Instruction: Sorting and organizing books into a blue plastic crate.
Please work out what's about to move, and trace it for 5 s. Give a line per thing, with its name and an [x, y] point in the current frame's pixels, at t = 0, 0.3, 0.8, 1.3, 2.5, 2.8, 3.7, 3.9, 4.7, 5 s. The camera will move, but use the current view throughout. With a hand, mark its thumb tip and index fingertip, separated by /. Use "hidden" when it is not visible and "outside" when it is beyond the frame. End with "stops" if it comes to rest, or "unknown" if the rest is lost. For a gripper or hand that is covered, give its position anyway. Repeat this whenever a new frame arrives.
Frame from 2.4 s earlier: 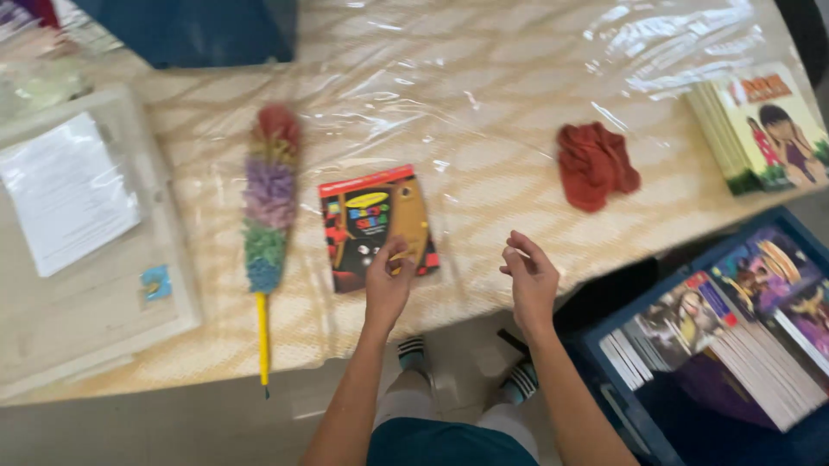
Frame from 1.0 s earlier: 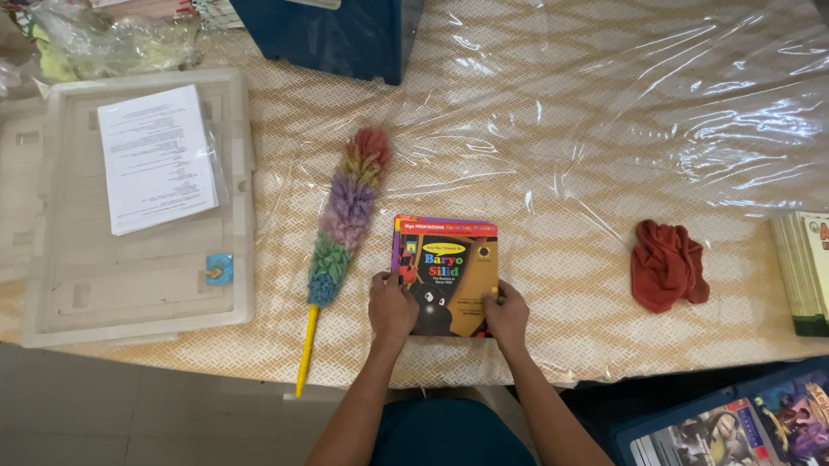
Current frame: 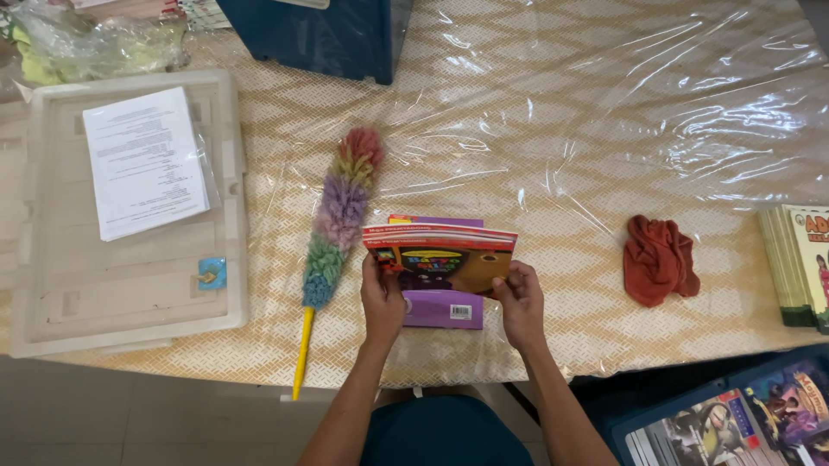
bunch of Baryo Silid books with red and black front cover: [439, 258] [445, 262] [447, 269] [441, 266] outside outside outside outside outside outside
left hand: [389, 269]/[382, 245] [387, 274]/[387, 263] [390, 280]/[386, 254] [379, 278]/[379, 267] [589, 429]/[596, 423] outside outside outside outside/[700, 462] outside/[689, 464]
right hand: [498, 281]/[505, 267] [497, 273]/[502, 264] [485, 277]/[491, 250] [486, 274]/[486, 271] outside outside outside outside outside outside

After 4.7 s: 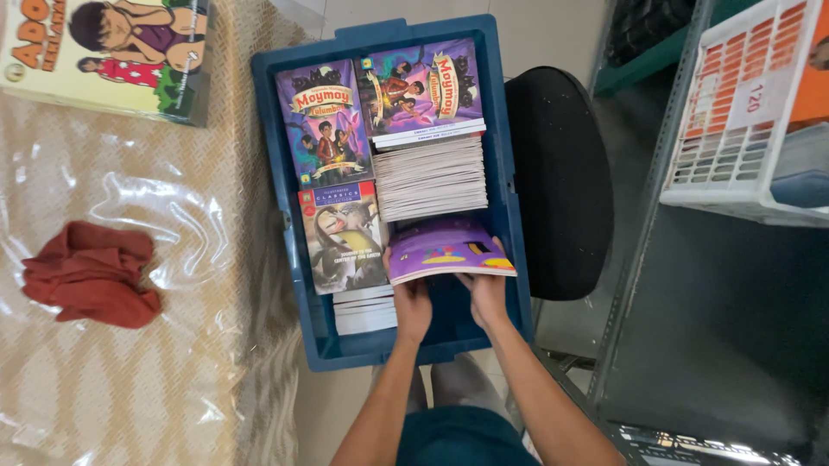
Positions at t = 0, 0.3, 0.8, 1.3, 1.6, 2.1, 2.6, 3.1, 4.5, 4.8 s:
bunch of Baryo Silid books with red and black front cover: [448, 254] [445, 227] [439, 248] [429, 230] [426, 225] [417, 220] [420, 226] [418, 232] [419, 226] [414, 223]
left hand: [421, 282]/[390, 248] [423, 268]/[400, 238] [420, 273]/[400, 244] [423, 253]/[390, 230] [392, 237]/[380, 226] [385, 237]/[387, 224] [382, 235]/[386, 220] [388, 225]/[397, 222] [383, 221]/[398, 213] [373, 224]/[388, 214]
right hand: [473, 259]/[493, 239] [466, 256]/[484, 235] [472, 252]/[487, 238] [455, 244]/[477, 221] [460, 233]/[470, 210] [466, 213]/[457, 206] [467, 218]/[458, 208] [456, 216]/[453, 213] [448, 215]/[448, 209] [459, 218]/[452, 209]

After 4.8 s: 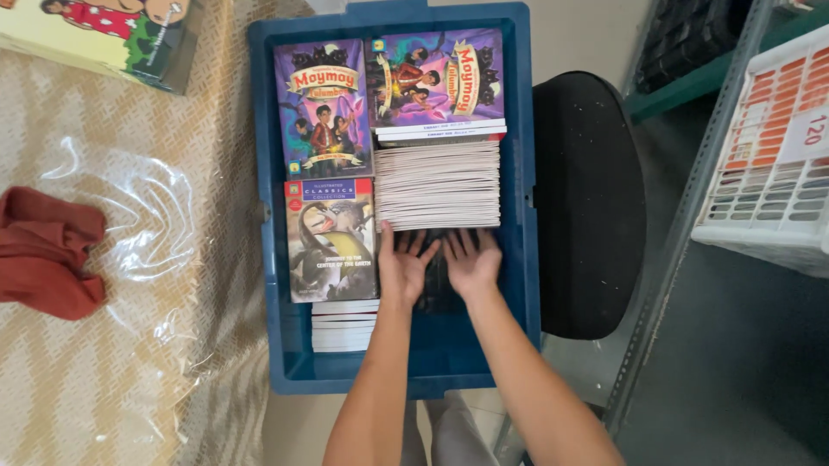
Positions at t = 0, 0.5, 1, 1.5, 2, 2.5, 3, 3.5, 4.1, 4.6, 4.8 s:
bunch of Baryo Silid books with red and black front cover: [439, 225] [422, 245] stops
left hand: [382, 225]/[402, 216] [382, 232]/[399, 227] [332, 335]/[337, 304] outside outside outside outside outside outside outside outside
right hand: [487, 230]/[477, 219] [480, 248]/[474, 242] [397, 300]/[394, 279] outside outside outside outside outside outside/[84, 460] outside outside

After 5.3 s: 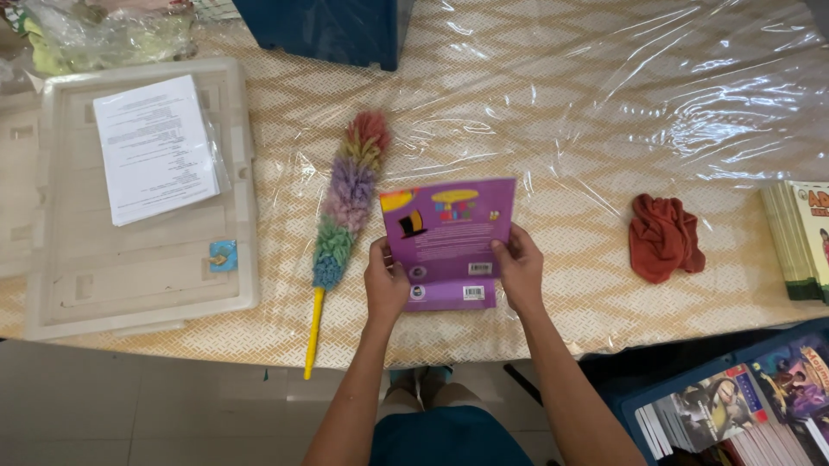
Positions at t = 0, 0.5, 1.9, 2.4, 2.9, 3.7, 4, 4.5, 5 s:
bunch of Baryo Silid books with purple back cover: [449, 233] [445, 260] [460, 236] [452, 240] [434, 236] [539, 350] outside outside outside
left hand: [398, 261]/[392, 239] [413, 276]/[403, 258] [400, 253]/[400, 241] [390, 254]/[391, 241] [386, 261]/[386, 255] [487, 309]/[499, 299] [562, 389]/[576, 378] outside outside
right hand: [495, 243]/[499, 223] [487, 263]/[493, 248] [496, 240]/[500, 232] [496, 243]/[492, 227] [489, 252]/[490, 246] [589, 398]/[589, 387] outside outside outside

